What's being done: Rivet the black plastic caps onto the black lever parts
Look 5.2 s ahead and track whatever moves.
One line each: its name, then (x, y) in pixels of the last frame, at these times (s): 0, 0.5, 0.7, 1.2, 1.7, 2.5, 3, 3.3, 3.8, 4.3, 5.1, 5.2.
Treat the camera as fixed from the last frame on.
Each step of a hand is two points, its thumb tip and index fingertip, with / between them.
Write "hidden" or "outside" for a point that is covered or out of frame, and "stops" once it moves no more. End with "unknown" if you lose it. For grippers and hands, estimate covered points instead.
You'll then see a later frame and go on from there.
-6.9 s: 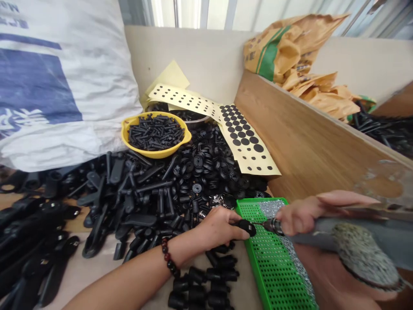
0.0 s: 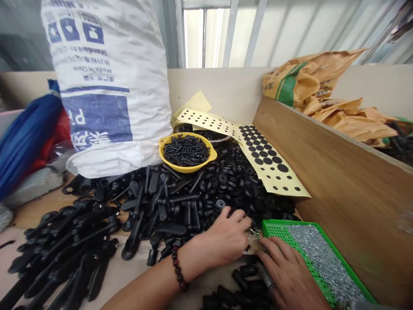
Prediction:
thin metal pin: hidden hidden hidden hidden hidden (244, 256) (248, 256) (249, 257) (252, 264) (250, 277) hidden hidden
round black plastic cap: hidden hidden hidden hidden hidden hidden hidden (230, 211) (237, 260) (239, 274) (243, 262) (242, 258)
left hand: (244, 243)/(239, 242) (220, 206)/(222, 208) (220, 205)/(225, 206) (226, 209)/(228, 210) (231, 241)/(229, 246) (237, 262)/(245, 271) (232, 226)/(231, 222) (234, 221)/(237, 213) (234, 252)/(240, 249) (239, 269)/(240, 261) (251, 279)/(245, 255) (245, 271)/(246, 253)
right hand: (280, 279)/(256, 256) (278, 285)/(251, 255) (280, 284)/(252, 257) (280, 280)/(253, 253) (260, 248)/(251, 251) (266, 267)/(248, 262) (282, 281)/(264, 274) (268, 271)/(258, 270) (270, 288)/(256, 275) (280, 305)/(269, 304) (262, 283)/(250, 279) (261, 282)/(248, 272)

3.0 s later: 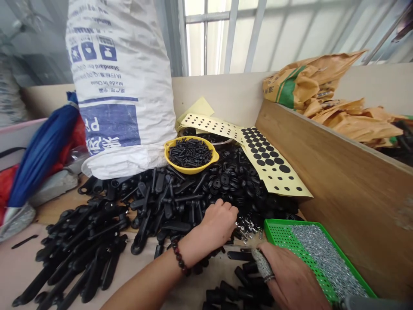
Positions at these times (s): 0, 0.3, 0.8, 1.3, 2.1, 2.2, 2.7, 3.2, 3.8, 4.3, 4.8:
thin metal pin: (248, 251) (249, 250) (251, 256) (248, 266) hidden hidden hidden (238, 261) (244, 277) (243, 285) (243, 289)
round black plastic cap: hidden (232, 209) (236, 251) (238, 263) (242, 254) (242, 251) (241, 257) (244, 264) (248, 281) (250, 287) (250, 292)
left hand: (234, 223)/(234, 220) (236, 218)/(239, 211) (233, 243)/(241, 243) (237, 258)/(240, 253) (249, 267)/(245, 248) (244, 262)/(245, 246) (241, 260)/(243, 246) (245, 265)/(249, 253) (248, 280)/(255, 260) (250, 288)/(251, 276) (249, 300)/(253, 284)
right hand: (280, 273)/(264, 267) (266, 264)/(257, 262) (268, 277)/(255, 266) (275, 290)/(265, 290) (260, 272)/(249, 269) (259, 271)/(247, 263) (265, 275)/(249, 266) (274, 284)/(252, 263) (266, 287)/(242, 263) (272, 295)/(248, 271) (272, 305)/(254, 303)

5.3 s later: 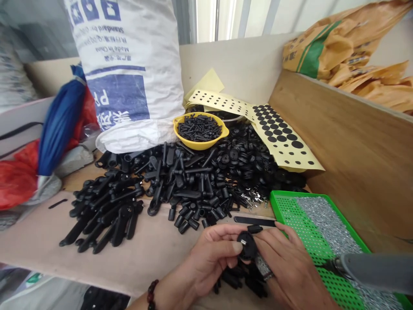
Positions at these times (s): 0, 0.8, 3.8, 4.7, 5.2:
thin metal pin: (243, 243) (187, 278) (254, 217) (259, 220) (254, 226)
round black plastic cap: (247, 245) (189, 279) (263, 228) (269, 228) (264, 233)
black lever with ring end: (189, 195) (189, 195) (233, 208) (199, 181) (198, 185)
left hand: (249, 250)/(250, 233) (188, 281)/(188, 268) (226, 203)/(223, 201) (196, 194)/(203, 189) (221, 246)/(222, 254)
right hand: (268, 255)/(244, 242) (223, 291)/(195, 273) (265, 237)/(253, 225) (264, 232)/(254, 225) unknown

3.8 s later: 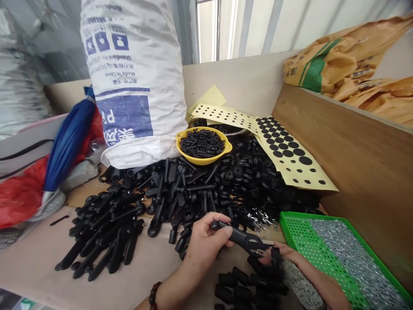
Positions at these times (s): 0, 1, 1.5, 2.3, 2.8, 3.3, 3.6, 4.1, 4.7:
thin metal pin: (265, 246) (271, 252) (265, 259) (256, 268) hidden hidden hidden hidden hidden
round black plastic cap: (276, 261) (284, 264) (277, 269) (268, 278) (268, 282) (276, 283) (280, 284) (278, 276) (283, 275)
black lever with ring end: (240, 238) (203, 201) (202, 206) stops
black cylindrical plastic sleeve: hidden hidden hidden (237, 268) (251, 277) (261, 275) (263, 279) (261, 271) (272, 273)
left hand: (232, 229)/(230, 226) (200, 215)/(208, 209) (228, 279)/(230, 290) (235, 262)/(235, 262) (248, 264)/(249, 268) (258, 272)/(266, 281) (258, 264)/(262, 271) (259, 272)/(263, 257) (265, 281)/(278, 293)

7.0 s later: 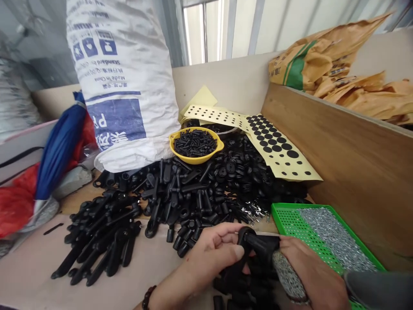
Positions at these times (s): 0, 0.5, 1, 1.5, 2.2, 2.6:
round black plastic cap: (274, 248) (271, 253) (280, 251) (281, 252) (269, 255) (283, 279)
black lever with ring end: (237, 258) (259, 266) (258, 274) (255, 277) (247, 257) (263, 279)
black cylindrical plastic sleeve: (261, 245) (265, 251) (270, 250) (270, 251) hidden hidden
left hand: (250, 253)/(254, 234) (263, 274)/(267, 241) (267, 279)/(272, 240) (266, 276)/(269, 240) (254, 264)/(264, 250) (267, 292)/(281, 269)
right hand: (275, 270)/(269, 272) (277, 264)/(267, 270) (273, 253)/(279, 272) (273, 257)/(272, 263) (277, 273)/(268, 268) outside/(275, 260)

